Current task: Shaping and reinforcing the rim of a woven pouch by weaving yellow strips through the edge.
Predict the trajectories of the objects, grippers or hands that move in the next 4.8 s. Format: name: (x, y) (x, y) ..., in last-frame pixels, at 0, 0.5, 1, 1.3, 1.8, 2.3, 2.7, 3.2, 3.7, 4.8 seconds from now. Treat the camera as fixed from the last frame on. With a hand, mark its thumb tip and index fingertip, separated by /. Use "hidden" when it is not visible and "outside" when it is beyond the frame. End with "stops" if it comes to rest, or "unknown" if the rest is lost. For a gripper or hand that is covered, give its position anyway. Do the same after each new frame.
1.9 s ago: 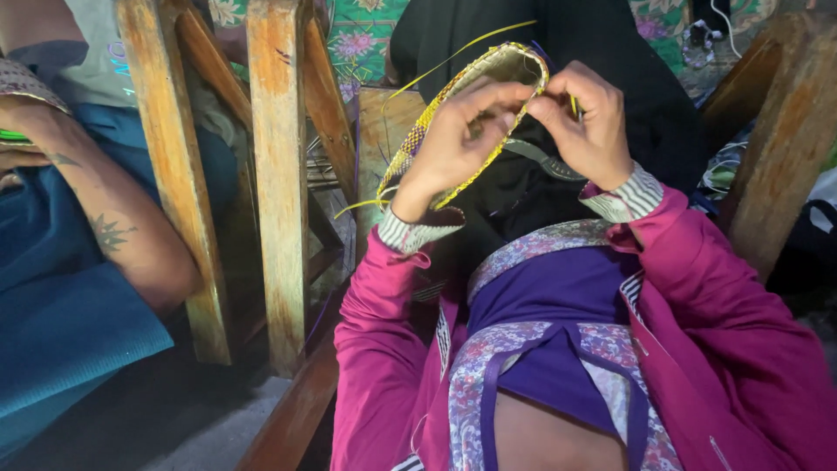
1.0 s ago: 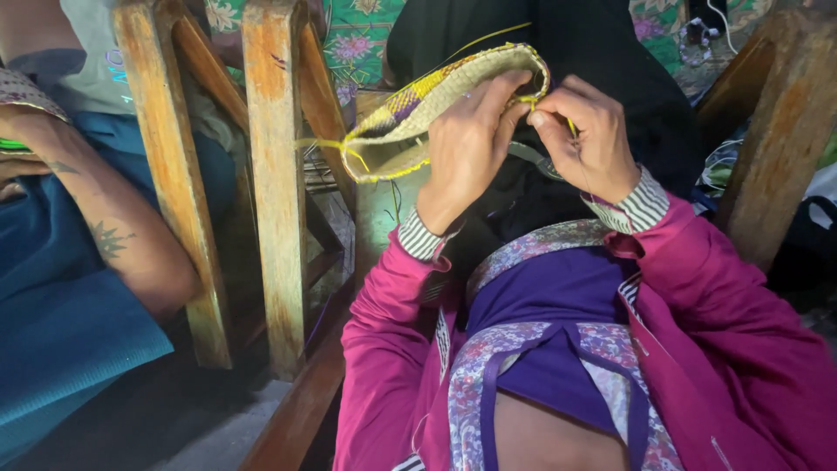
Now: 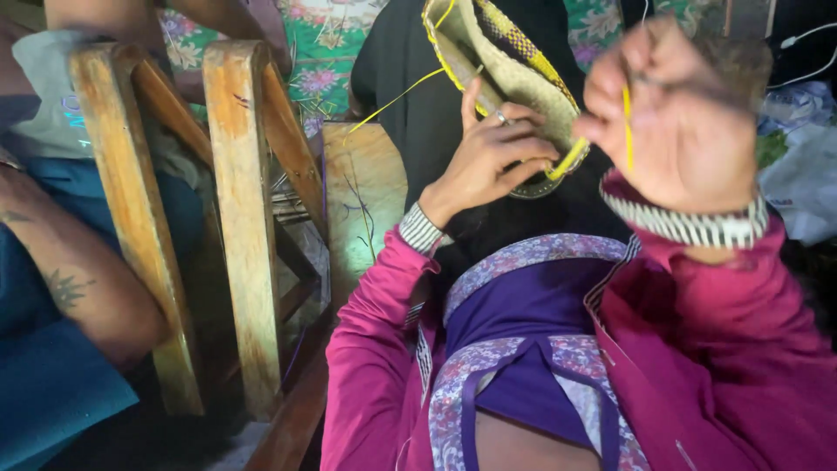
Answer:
woven yellow and purple checked pouch: (507, 76) (528, 88) (523, 98) (525, 109) stops
yellow weaving strip: (628, 124) (622, 144) (563, 195) (569, 220) (531, 243) (525, 242) (516, 237) (515, 236) (519, 236) (502, 232)
long metal needle: hidden (758, 81) (692, 105) (684, 130) (563, 197) (558, 192) (542, 186) (541, 185) (539, 187) (536, 191)
left hand: (548, 164)/(553, 154) (539, 136)/(538, 136) (543, 148)/(531, 131) (510, 159)/(528, 135) (512, 163)/(519, 154) (513, 152)/(516, 148) (516, 151)/(516, 147) (515, 154)/(516, 149) (514, 155)/(514, 151) (510, 159)/(517, 154)
right hand: (650, 112)/(645, 66) (670, 77)/(637, 55) (643, 114)/(612, 118) (634, 144)/(612, 141) (567, 215)/(553, 234) (559, 209)/(548, 221) (547, 209)/(541, 226) (545, 211)/(540, 226) (546, 212)/(536, 226) (538, 209)/(519, 220)

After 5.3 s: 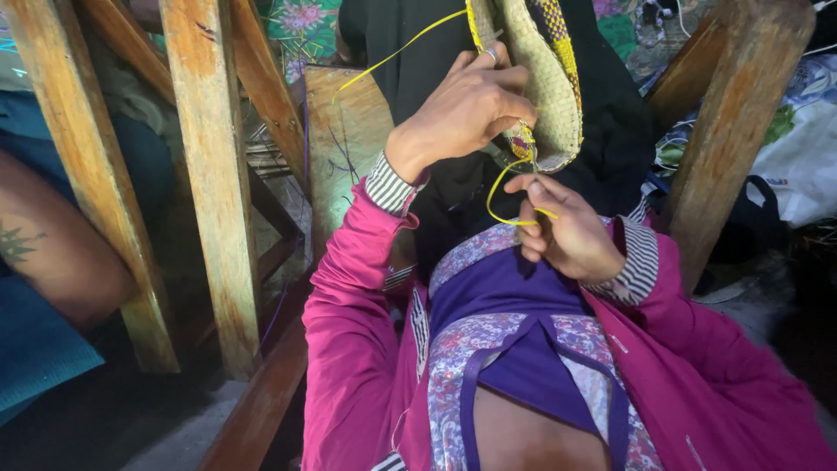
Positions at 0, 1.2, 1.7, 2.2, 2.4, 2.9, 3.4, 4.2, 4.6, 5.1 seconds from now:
woven yellow and purple checked pouch: (534, 71) (531, 76) (539, 69) (534, 69) (535, 67) (533, 69) (528, 62) (521, 62) (503, 71) (503, 71)
yellow weaving strip: (490, 207) (499, 211) (483, 192) (511, 158) (509, 168) (525, 193) (525, 183) (509, 153) (510, 127) (501, 127)
long metal needle: (535, 162) hidden (539, 89) (548, 72) (545, 74) (533, 90) (530, 63) (548, 33) (532, 47) (519, 53)
left hand: (516, 129)/(525, 125) (514, 132)/(517, 121) (497, 163)/(508, 140) (502, 186)/(503, 180) (498, 197)/(499, 190) (499, 217)/(501, 208) (501, 212)/(499, 206) (493, 189)/(490, 186) (494, 174)/(493, 172) (476, 151)/(479, 135)
right hand: (532, 182)/(512, 188) (576, 161)/(558, 155) (536, 120)/(538, 122) (542, 98)/(547, 98) (541, 100)/(545, 97) (535, 126)/(530, 123) (532, 91)/(537, 93) (539, 65)/(538, 59) (540, 39)/(535, 31) (523, 54)/(521, 46)

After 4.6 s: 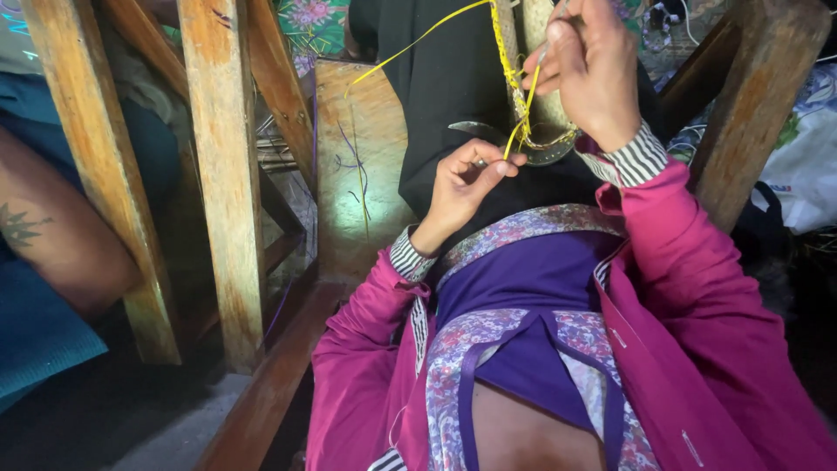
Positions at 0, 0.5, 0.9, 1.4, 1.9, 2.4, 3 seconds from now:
woven yellow and purple checked pouch: (536, 55) (536, 55) (536, 55) (536, 55) (536, 55) (511, 62) (529, 63)
yellow weaving strip: (523, 120) (514, 120) (513, 126) (517, 124) (519, 118) (513, 105) (522, 128)
long metal needle: (549, 39) (536, 45) (531, 54) hidden hidden hidden (495, 56)
left hand: (505, 168)/(504, 166) (488, 144)/(492, 129) (517, 131)/(509, 136) (503, 141)/(514, 133) (498, 141)/(510, 147) (497, 132)/(495, 138) (512, 151)/(514, 142)
right hand: (558, 31)/(553, 23) (540, 46)/(539, 38) (539, 50)/(538, 42) (525, 79)/(529, 66) (547, 51)/(558, 28) (539, 71)/(524, 70) (528, 117)/(531, 123)

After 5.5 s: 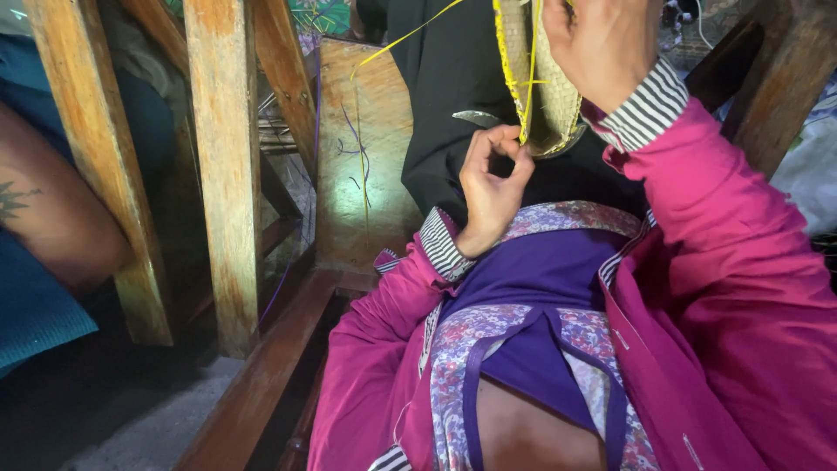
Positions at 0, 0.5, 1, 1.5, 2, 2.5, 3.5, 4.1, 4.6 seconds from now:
woven yellow and purple checked pouch: (539, 63) (533, 61) (530, 63) (523, 60) (526, 62) (526, 62) (542, 61) (554, 57) (572, 49)
yellow weaving strip: (532, 72) (566, 53) (572, 75) (579, 98) (578, 96) (570, 143) (551, 181) (574, 151) (577, 91)
left hand: (526, 155)/(519, 131) (525, 131)/(512, 121) (518, 134)/(507, 125) (513, 133)/(497, 103) (511, 135)/(500, 104) (509, 136)/(496, 107) (523, 139)/(507, 105) (535, 145)/(517, 107) (562, 142)/(540, 102)

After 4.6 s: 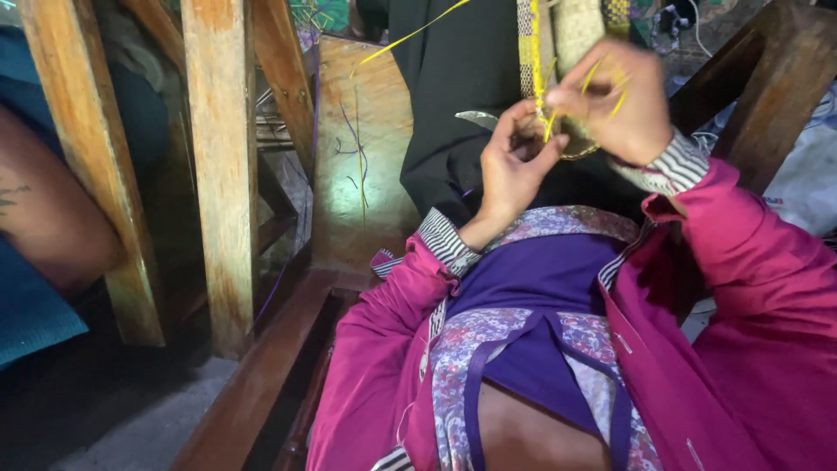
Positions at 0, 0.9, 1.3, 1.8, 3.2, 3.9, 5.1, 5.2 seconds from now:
woven yellow and purple checked pouch: (570, 52) (582, 56) (580, 59) (578, 61) (560, 60) (551, 60) (568, 61) (565, 62)
yellow weaving strip: (575, 94) (661, 114) (672, 99) (683, 58) (623, 97) (586, 168) (617, 126) (619, 125)
long metal needle: hidden hidden hidden hidden (585, 83) (541, 109) hidden hidden
left hand: (560, 145)/(538, 105) (567, 122)/(577, 104) (570, 135)/(577, 104) (580, 119)/(580, 109) (534, 132)/(525, 107) (523, 127)/(521, 117) (543, 135)/(536, 110) (546, 135)/(542, 109)
right hand: (558, 91)/(577, 82) (585, 136)/(610, 92) (599, 111)/(603, 87) (631, 117)/(620, 64) (596, 79)/(611, 74) (548, 120)/(563, 123) (555, 111)/(565, 108) (559, 108)/(569, 101)

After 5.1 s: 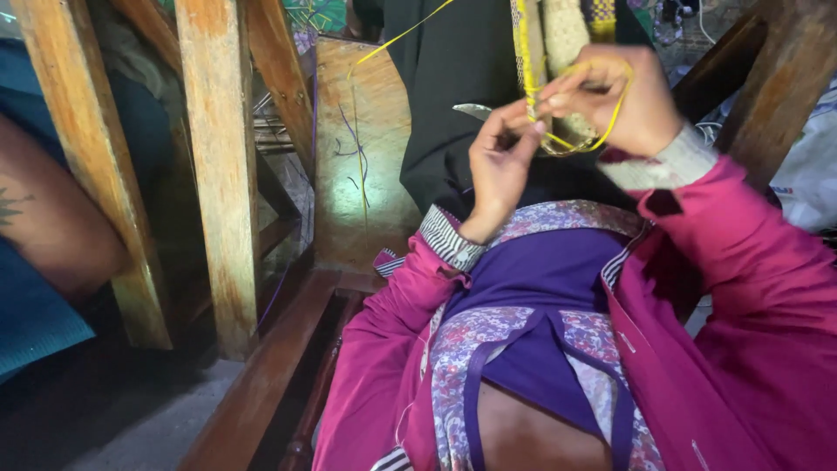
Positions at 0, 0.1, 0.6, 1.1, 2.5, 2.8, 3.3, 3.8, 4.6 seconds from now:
woven yellow and purple checked pouch: (562, 52) (560, 53) (566, 55) (574, 47) (576, 45) (576, 42) (578, 43) (573, 41) (573, 38)
yellow weaving strip: (615, 118) (617, 116) (646, 86) (645, 72) (565, 112) (555, 104) (546, 115) (541, 115) (569, 125)
long metal needle: hidden hidden (555, 79) (554, 130) (541, 191) (533, 195) (580, 182) (528, 242) (605, 254)
left hand: (540, 129)/(532, 104) (543, 129)/(538, 102) (540, 98)/(535, 100) (547, 151)/(541, 159) (548, 137)/(553, 139) (529, 144)/(532, 123) (527, 173)/(537, 158) (524, 183)/(523, 180) (575, 223)/(586, 213)
right hand: (551, 104)/(561, 100) (555, 101)/(565, 94) (609, 114)/(599, 81) (596, 100)/(602, 82) (599, 108)/(599, 68) (598, 107)/(602, 63) (579, 115)/(584, 66) (567, 109)/(571, 74) (581, 88)/(586, 64)

